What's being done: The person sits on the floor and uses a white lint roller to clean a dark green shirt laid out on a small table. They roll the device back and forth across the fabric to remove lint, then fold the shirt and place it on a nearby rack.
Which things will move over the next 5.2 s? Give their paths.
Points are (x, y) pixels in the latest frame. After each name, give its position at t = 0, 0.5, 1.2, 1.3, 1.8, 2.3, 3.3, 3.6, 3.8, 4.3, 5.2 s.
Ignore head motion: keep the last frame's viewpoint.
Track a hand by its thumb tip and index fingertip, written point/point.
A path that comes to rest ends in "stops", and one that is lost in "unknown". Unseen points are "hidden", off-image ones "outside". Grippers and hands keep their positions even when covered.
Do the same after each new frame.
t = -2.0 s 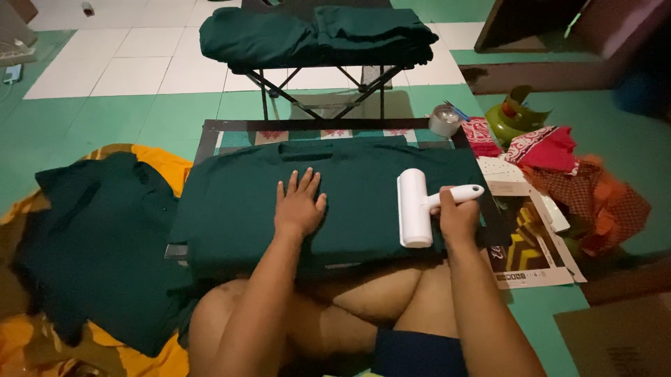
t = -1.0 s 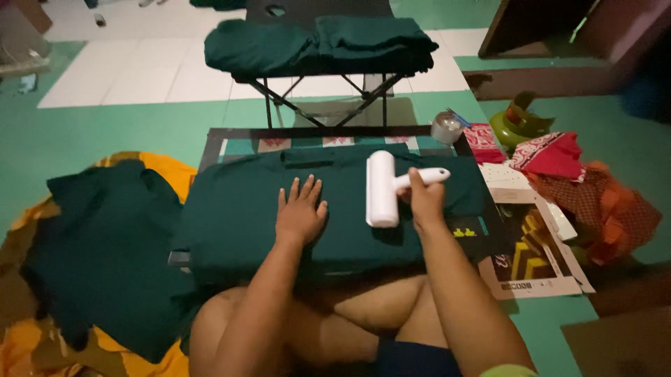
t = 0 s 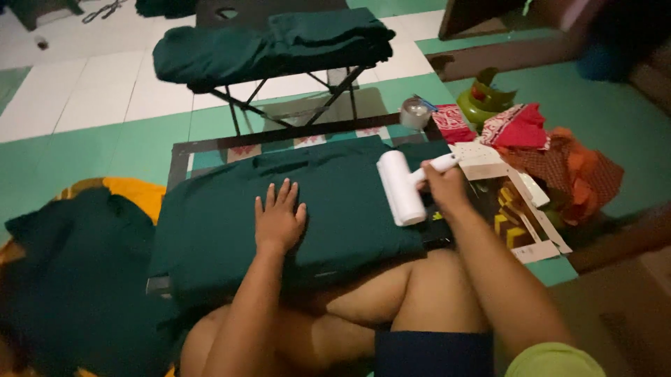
white lint roller: (408, 185) (435, 164) (447, 173) (431, 185) (410, 181) (388, 187) (406, 190) (404, 190) (404, 190) (404, 188) (262, 195)
dark green shirt: (312, 214) (312, 214) (312, 214) (299, 216) (307, 214) (307, 211) (331, 203) (326, 202) (332, 204) stops
left hand: (302, 207)/(294, 187) (306, 206)/(294, 188) (379, 233)/(377, 206) (400, 235)/(400, 210) (409, 220)/(409, 195) (247, 219)/(228, 202) (173, 220)/(161, 218) (161, 213)/(149, 212) (198, 203)/(186, 195) (270, 267)/(253, 237) (270, 214)/(273, 232)
right hand: (423, 166)/(423, 167) (465, 141)/(465, 144) (489, 161)/(480, 161) (470, 172)/(457, 174) (444, 171)/(433, 174) (415, 174)/(413, 176) (432, 168)/(426, 174) (430, 167)/(424, 174) (430, 168)/(423, 173) (433, 169)/(432, 171) (348, 216)/(344, 203)

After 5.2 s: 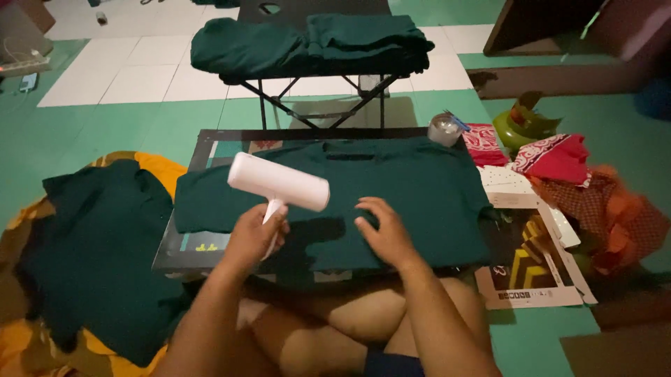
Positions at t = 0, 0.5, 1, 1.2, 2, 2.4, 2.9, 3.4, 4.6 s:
white lint roller: (278, 187) (302, 209) (287, 209) (267, 207) (165, 199) (212, 201) (172, 179) (297, 221) (304, 226)
left hand: (283, 207)/(283, 224) (268, 219)/(266, 215) (263, 198)/(267, 199) (233, 190)/(243, 196) (114, 192)/(115, 198) (165, 187)/(170, 194) (116, 178)/(120, 177) (253, 210)/(260, 211) (262, 221)/(265, 219)
right hand: (358, 220)/(356, 207) (371, 214)/(370, 208) (369, 214)/(368, 210) (369, 213)/(368, 209) (372, 217)/(371, 212) (361, 227)/(364, 202) (363, 224)/(370, 199) (366, 220)/(373, 194) (357, 223)/(362, 200)

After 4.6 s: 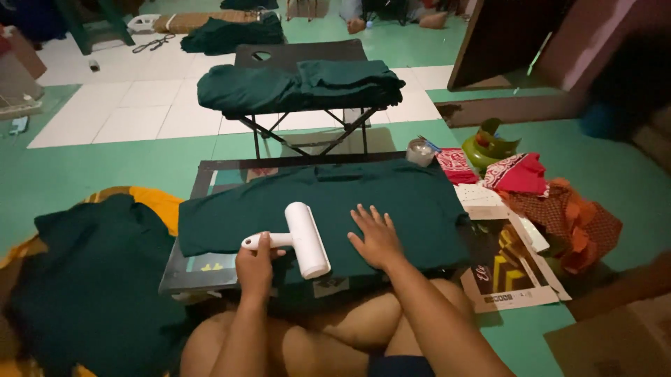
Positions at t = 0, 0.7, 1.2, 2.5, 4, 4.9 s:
white lint roller: (301, 240) (301, 240) (303, 238) (313, 244) (226, 191) (204, 230)
left hand: (263, 236)/(264, 235) (262, 234)/(264, 233) (272, 237)/(270, 235) (276, 234)/(278, 235) (198, 182)/(191, 190) (158, 225)/(156, 227)

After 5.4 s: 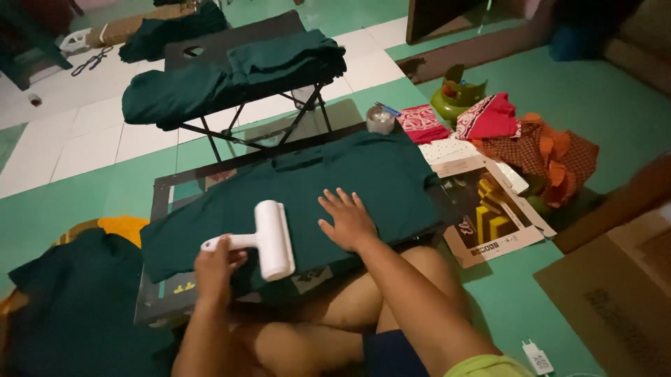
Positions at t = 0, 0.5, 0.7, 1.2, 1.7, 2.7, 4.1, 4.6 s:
white lint roller: (267, 240) (180, 269) (213, 241) (241, 255) (217, 249) (217, 253) (251, 221) (158, 247)
left hand: (222, 240)/(231, 238) (131, 273)/(131, 273) (162, 252)/(167, 246) (199, 254)/(193, 260) (175, 255)/(170, 260) (164, 265)/(169, 266) (223, 213)/(219, 221) (124, 247)/(121, 258)

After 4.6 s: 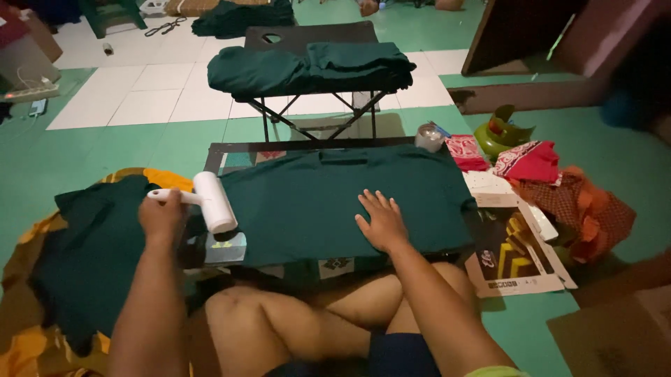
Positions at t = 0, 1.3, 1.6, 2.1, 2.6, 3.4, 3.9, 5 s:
white lint roller: (209, 201) (215, 220) (257, 202) (277, 223) (227, 221) (214, 234) (319, 217) (325, 220)
left hand: (183, 193)/(175, 202) (170, 212)/(171, 217) (213, 202)/(220, 202) (238, 213)/(234, 218) (178, 233)/(189, 228) (169, 235)/(174, 240) (283, 207)/(281, 209) (291, 207)/(288, 212)

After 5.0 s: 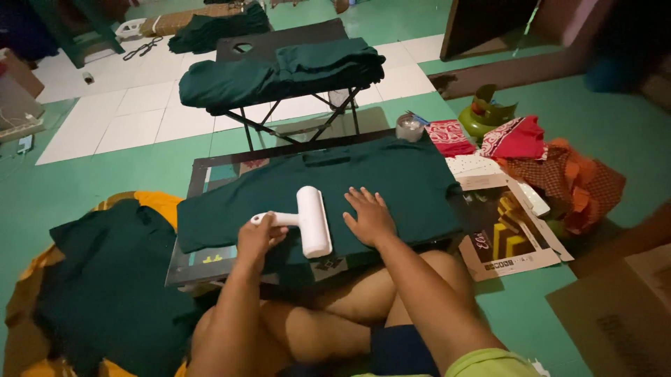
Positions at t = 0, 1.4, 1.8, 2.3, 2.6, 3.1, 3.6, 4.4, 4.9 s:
white lint roller: (307, 221) (274, 232) (249, 223) (290, 227) (237, 236) (198, 30) (250, 44) (252, 52) (252, 52)
left hand: (271, 213)/(269, 217) (230, 227)/(230, 232) (209, 228)/(212, 230) (261, 219)/(263, 223) (214, 228)/(213, 239) (206, 69)/(200, 55) (265, 87)/(249, 56) (269, 172)/(264, 169) (224, 228)/(227, 222)
right hand: (345, 212)/(347, 195) (344, 212)/(347, 195) (345, 214)/(348, 197) (348, 214)/(350, 197) (344, 215)/(346, 197) (344, 219)/(345, 197) (344, 217)/(344, 194) (400, 156)/(400, 151) (445, 198)/(441, 186)

